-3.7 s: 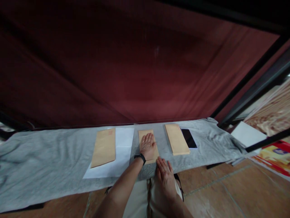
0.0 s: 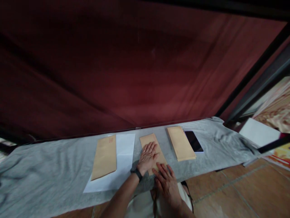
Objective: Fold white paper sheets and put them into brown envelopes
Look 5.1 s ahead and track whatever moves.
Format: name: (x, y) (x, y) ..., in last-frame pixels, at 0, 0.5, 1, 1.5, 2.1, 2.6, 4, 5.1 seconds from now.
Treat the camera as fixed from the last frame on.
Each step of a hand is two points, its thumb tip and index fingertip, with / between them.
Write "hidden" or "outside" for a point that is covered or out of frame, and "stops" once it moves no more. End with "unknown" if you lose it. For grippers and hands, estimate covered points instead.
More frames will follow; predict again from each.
left hand: (157, 155)/(157, 146) (155, 148)/(154, 140) (157, 148)/(158, 140) (161, 162)/(163, 153) (162, 186)/(162, 169) (159, 189)/(153, 172) (163, 192)/(160, 174) (165, 192)/(159, 173)
right hand: (158, 180)/(153, 171) (159, 179)/(153, 169) (159, 179)/(153, 169) (159, 179)/(154, 170) (166, 180)/(163, 169) (170, 166)/(167, 162) (160, 175)/(157, 164) (154, 152)/(154, 143)

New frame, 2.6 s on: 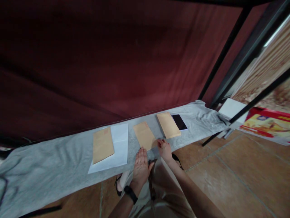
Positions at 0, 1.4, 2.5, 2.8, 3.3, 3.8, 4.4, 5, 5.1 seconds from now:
left hand: (151, 162)/(145, 150) (155, 164)/(152, 151) (156, 163)/(151, 150) (156, 163)/(151, 150) (152, 156)/(150, 147) (151, 138)/(151, 131) (150, 139)/(147, 132) (150, 158)/(151, 148) (152, 161)/(152, 150)
right hand: (160, 144)/(157, 142) (151, 152)/(148, 144) (146, 136)/(145, 129) (147, 139)/(146, 132) (153, 152)/(150, 143) (153, 154)/(151, 145) stops

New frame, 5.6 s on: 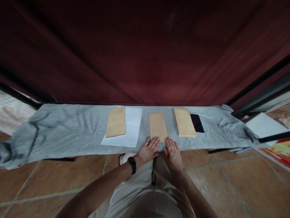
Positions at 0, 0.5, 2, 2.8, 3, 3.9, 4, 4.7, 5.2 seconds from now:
left hand: (159, 155)/(161, 142) (156, 155)/(156, 142) (154, 133)/(155, 134) (156, 139)/(154, 143) (155, 140)/(154, 144) (158, 153)/(161, 145) (159, 153)/(161, 143) (159, 145)/(161, 137) (165, 129)/(165, 121)
right hand: (165, 150)/(166, 140) (168, 150)/(167, 141) (164, 139)/(160, 140) (169, 141)/(168, 140) (169, 145)/(168, 139) (165, 151)/(162, 141) stops

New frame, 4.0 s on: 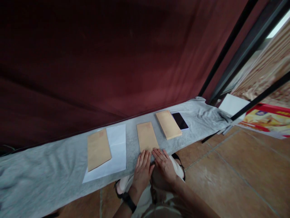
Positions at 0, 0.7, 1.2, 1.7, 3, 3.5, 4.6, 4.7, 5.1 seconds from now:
brown envelope: (147, 138) (147, 137) (147, 138) (147, 138) (147, 139) (147, 138) (148, 132) (150, 127) (155, 136)
left hand: (152, 166)/(151, 155) (151, 157)/(150, 148) (153, 138)/(151, 130) (151, 134)/(148, 127) (147, 165)/(144, 155) (143, 164)/(144, 155) (151, 150)/(149, 148) (152, 149)/(150, 147) (154, 151)/(152, 150)
right hand: (158, 162)/(152, 153) (157, 160)/(154, 151) (159, 160)/(154, 149) (157, 159)/(154, 149) (159, 159)/(156, 150) (157, 162)/(154, 152) (153, 152)/(150, 145) (155, 146)/(153, 145) (160, 147)/(160, 151)

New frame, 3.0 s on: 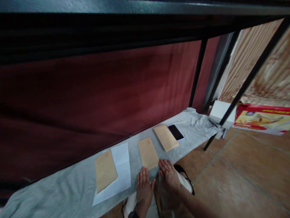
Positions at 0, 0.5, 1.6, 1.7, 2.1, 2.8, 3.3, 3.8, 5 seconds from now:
brown envelope: (149, 153) (148, 153) (148, 147) (149, 142) (155, 150) (152, 153) (152, 153) (152, 151) (166, 136)
left hand: (151, 180)/(147, 170) (147, 179)/(147, 170) (152, 164)/(150, 162) (152, 163)/(151, 161) (155, 164)/(154, 164) (149, 169)/(148, 165) (160, 168)/(157, 159) (153, 164)/(148, 158) unknown
right hand: (160, 171)/(157, 163) (160, 175)/(156, 165) (155, 166)/(152, 160) (155, 159)/(154, 159) (160, 160)/(160, 164) (160, 161)/(163, 164) (161, 162)/(163, 166) (163, 157)/(163, 159) (177, 141)/(179, 144)

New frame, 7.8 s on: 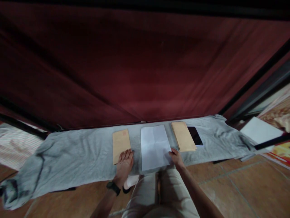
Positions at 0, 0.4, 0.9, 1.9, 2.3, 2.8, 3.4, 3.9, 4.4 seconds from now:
white paper sheet: (156, 147) (156, 146) (156, 145) (154, 147) (155, 145) (155, 145) (156, 147) (156, 149) (156, 154)
left hand: (131, 158)/(134, 153) (151, 157)/(151, 148) (153, 148)/(155, 139) (154, 134)/(152, 128) (151, 149)/(152, 142) (151, 149)/(152, 141) (147, 161)/(147, 151) (145, 165)/(150, 160) (137, 169)/(147, 161)
right hand: (167, 151)/(168, 152) (169, 152)/(168, 148) (157, 152)/(155, 145) (158, 154)/(160, 145) (154, 142)/(154, 136) (158, 142)/(159, 136) (167, 164)/(167, 154) (173, 165)/(167, 158) (172, 166)/(168, 164)

